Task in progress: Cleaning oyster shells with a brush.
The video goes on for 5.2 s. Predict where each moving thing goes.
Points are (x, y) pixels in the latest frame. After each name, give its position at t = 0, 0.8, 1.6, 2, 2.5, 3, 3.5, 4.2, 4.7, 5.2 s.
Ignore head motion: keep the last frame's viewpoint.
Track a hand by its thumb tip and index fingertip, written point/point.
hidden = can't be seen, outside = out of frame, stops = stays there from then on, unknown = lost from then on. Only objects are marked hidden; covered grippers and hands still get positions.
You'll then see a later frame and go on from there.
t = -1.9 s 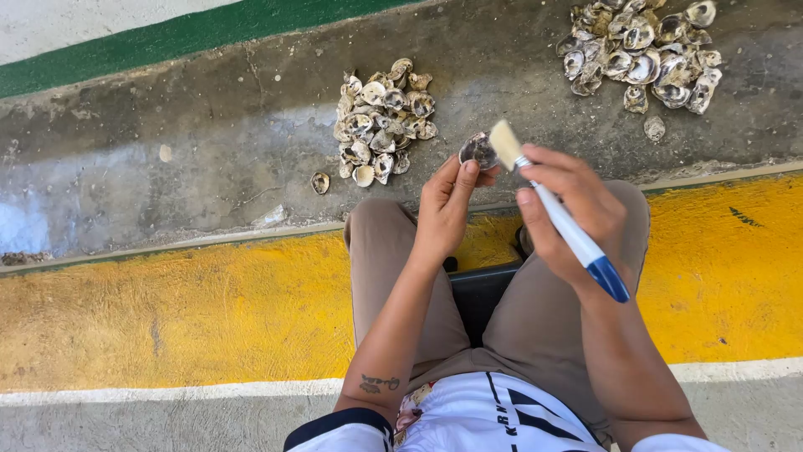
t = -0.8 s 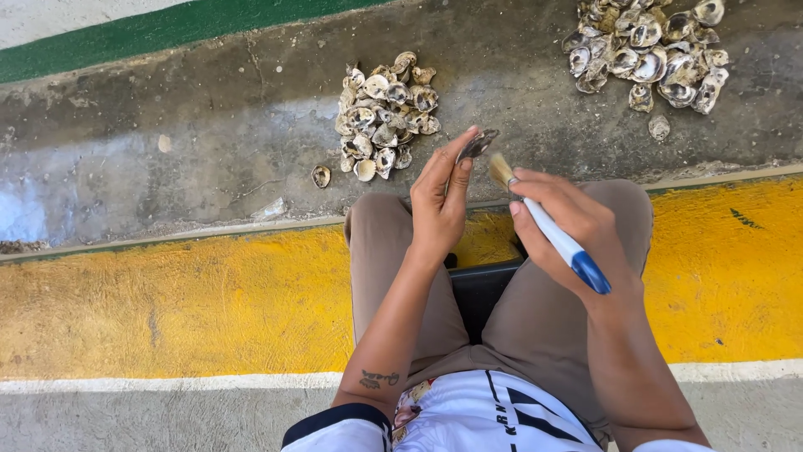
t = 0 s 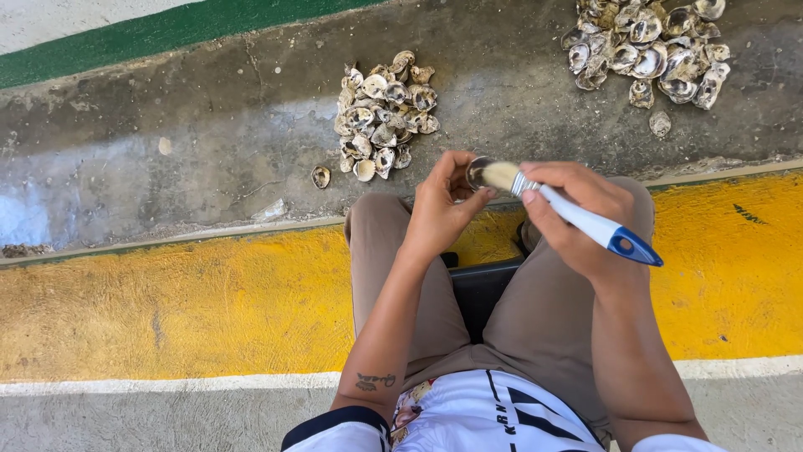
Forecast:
white and blue paintbrush: (571, 213) (571, 217) (564, 210) (549, 218) (538, 212) (551, 209) (560, 207) (545, 203) (562, 193) (565, 199)
small dark oyster shell: (481, 172) (488, 166) (474, 159) (467, 153) (467, 155) (468, 156) (470, 161) (466, 160) (473, 165) (487, 172)
left hand: (492, 193)/(481, 161) (490, 199)/(490, 142) (474, 182)/(472, 133) (473, 176)/(465, 131) (476, 179)/(466, 132) (479, 179)/(467, 133) (479, 183)/(469, 135) (478, 183)/(466, 137) (484, 186)/(472, 140) (496, 191)/(483, 143)
right hand: (528, 187)/(530, 175) (524, 197)/(527, 183) (529, 187)/(530, 171) (514, 206)/(511, 191) (503, 195)/(504, 179) (508, 192)/(513, 173) (513, 187)/(521, 170) (506, 190)/(506, 173) (517, 171)/(528, 156) (522, 176)/(535, 161)

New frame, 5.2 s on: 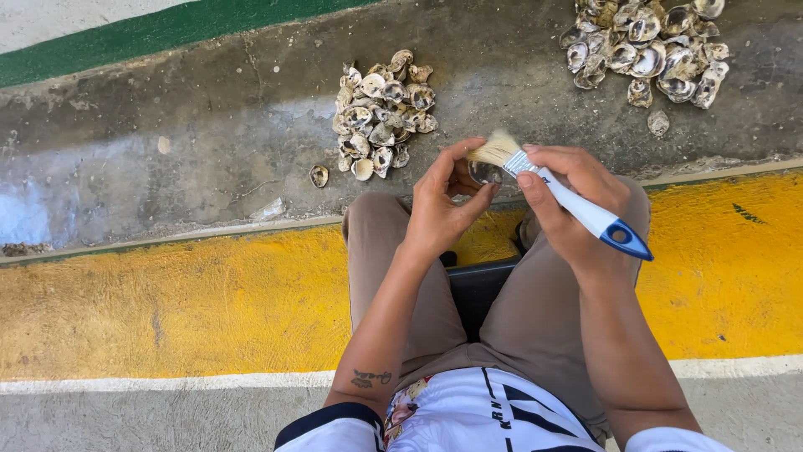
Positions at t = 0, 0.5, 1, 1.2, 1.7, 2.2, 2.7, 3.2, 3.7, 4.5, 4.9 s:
white and blue paintbrush: (562, 196) (566, 204) (560, 206) (559, 216) (562, 219) (533, 220) (512, 215) (510, 195) (563, 105) (609, 77) (600, 161)
small dark oyster shell: (484, 169) (466, 158) (463, 159) (463, 158) (461, 152) (465, 146) (447, 143) (400, 140) (365, 129) stops
rough grey-white oyster shell: hidden hidden hidden hidden hidden hidden hidden hidden hidden (549, 48) (515, 116)
left hand: (494, 188)/(481, 141) (478, 176)/(460, 137) (477, 178)/(458, 140) (478, 178)/(457, 139) (465, 166)/(453, 133) (456, 162)/(469, 164) (441, 160)/(447, 168) (395, 146)/(398, 142) (373, 179)/(365, 161) (424, 168)/(420, 147) (529, 151)/(518, 80)
right hand: (519, 173)/(532, 158) (528, 178)/(533, 171) (525, 187)/(527, 178) (516, 193)/(520, 181) (519, 196)/(522, 183) (502, 196)/(509, 180) (482, 197)/(484, 181) (478, 185)/(477, 174) (569, 117)/(564, 76) (583, 83)/(560, 49) (564, 143)/(544, 118)

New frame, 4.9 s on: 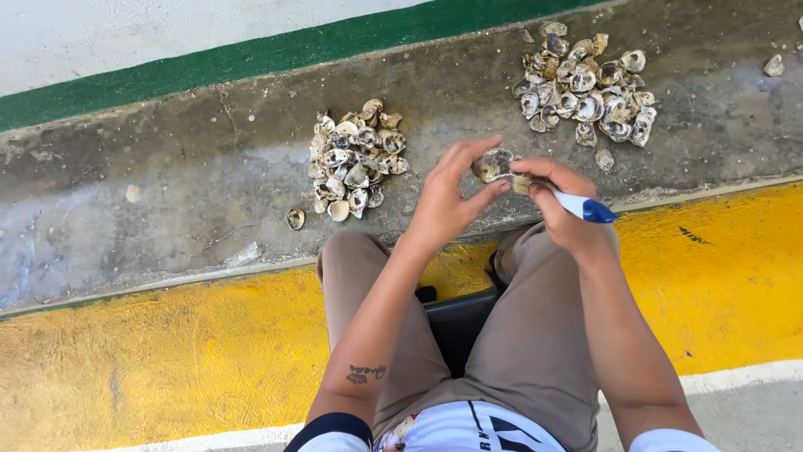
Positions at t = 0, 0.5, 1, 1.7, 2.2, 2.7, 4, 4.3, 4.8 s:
white and blue paintbrush: (566, 201) (614, 220) (577, 224) (576, 222) (579, 260) (560, 265) (527, 231) (561, 221) (559, 245)
rough grey-white oyster shell: (494, 164) (475, 168) (498, 181) (497, 189) (475, 202) (470, 196) (488, 206) (514, 188) (494, 187)
left hand: (509, 191)/(496, 135) (461, 170)/(484, 167) (482, 179)/(505, 188) (482, 176)/(519, 177) (470, 163)/(490, 183) (487, 157)/(502, 164) (483, 169)/(477, 163) (493, 190)/(504, 168) (499, 204)/(500, 168)
right hand: (535, 187)/(517, 167) (642, 204)/(580, 187) (542, 212)/(551, 199) (545, 206)/(556, 192) (539, 246)/(544, 238) (522, 245)/(523, 239) (488, 230)/(514, 207) (529, 205)/(548, 192) (541, 234)/(563, 197)

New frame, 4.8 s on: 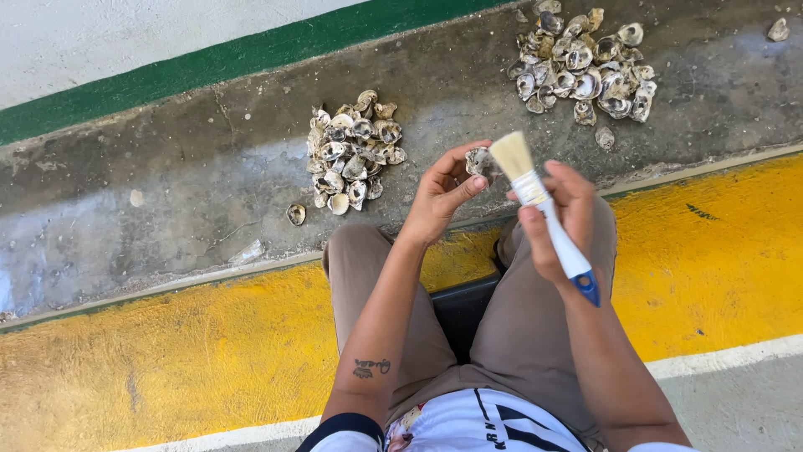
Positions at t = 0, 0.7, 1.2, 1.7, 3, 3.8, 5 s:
white and blue paintbrush: (546, 217) (509, 208) (522, 205) (533, 207) (522, 230) (511, 224) (533, 202)
rough grey-white oyster shell: (481, 164) (474, 160) (483, 152) (485, 153) (467, 153) stops
left hand: (486, 181)/(485, 145) (468, 168)/(475, 152) (475, 164)/(479, 147) (478, 165)/(479, 147) (460, 166)/(456, 155) (461, 172)/(455, 166) (468, 171)/(457, 160)
right hand: (527, 208)/(547, 169) (482, 203)/(488, 173) (497, 193)/(505, 164) (507, 192)/(519, 165) (506, 222)/(496, 194) (485, 215)/(485, 181) (511, 190)/(518, 158)

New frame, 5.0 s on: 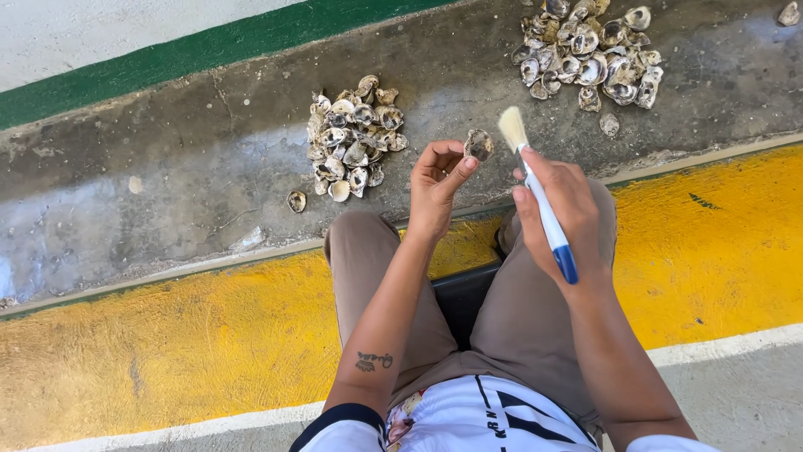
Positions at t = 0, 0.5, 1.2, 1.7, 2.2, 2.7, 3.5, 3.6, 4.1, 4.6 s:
white and blue paintbrush: (541, 198) (524, 207) (516, 205) (559, 185) (683, 197) (628, 165) (602, 102) (601, 91) (536, 183) (616, 184)
rough grey-white oyster shell: (478, 144) (476, 146) (476, 148) (414, 176) hidden hidden hidden hidden hidden hidden
white oyster shell with purple interior: (591, 69) (591, 69) (591, 69) (591, 69) (591, 69) (591, 69) (606, 42) (596, 22) (491, 119) (471, 139)
left hand: (472, 162)/(461, 151) (472, 163)/(468, 145) (470, 168)/(464, 154) (410, 178)/(408, 174) (374, 190)/(381, 188) (362, 198)/(368, 187) (361, 194)/(367, 186) (371, 194)/(374, 187) (456, 148)/(468, 127) (479, 175)/(461, 129)
right hand: (518, 186)/(525, 152) (500, 193)/(504, 163) (494, 196)/(496, 163) (542, 180)/(551, 153) (681, 181)/(670, 186) (625, 172)/(625, 167) (599, 105)/(605, 87) (592, 91)/(595, 71) (506, 173)/(486, 150) (660, 188)/(599, 161)

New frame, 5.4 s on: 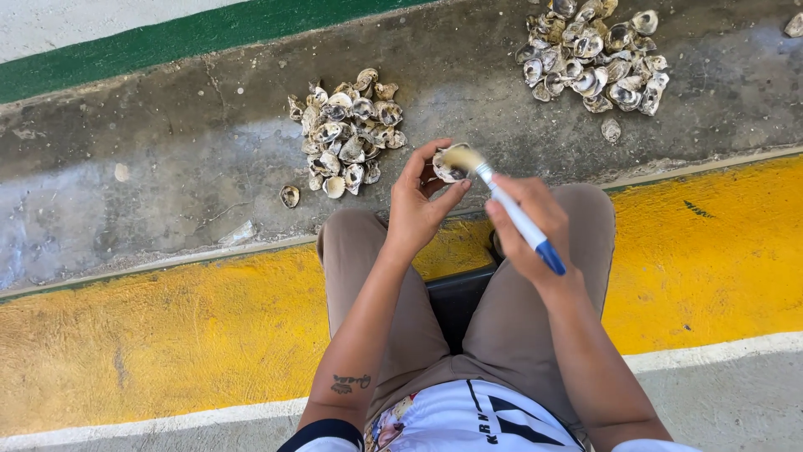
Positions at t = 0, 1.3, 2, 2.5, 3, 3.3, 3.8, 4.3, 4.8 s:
white and blue paintbrush: (507, 206) (532, 202) (499, 231) (535, 215) (520, 199) (515, 207) (505, 218) (508, 224) (496, 226)
left hand: (467, 184)/(450, 142) (467, 186)/(448, 161) (465, 190)/(450, 158) (430, 158)/(440, 143) (425, 159)/(449, 161) (430, 158)/(454, 159) (422, 157)/(446, 158) (423, 162)/(441, 152) (425, 166)/(434, 168)
right hand: (488, 202)/(495, 180) (511, 196)/(517, 179) (483, 218)/(490, 198) (514, 207)/(525, 186) (496, 194)/(505, 173) (489, 195)/(499, 174) (477, 225)/(475, 208) (489, 228)/(482, 209) (474, 227)/(471, 212)

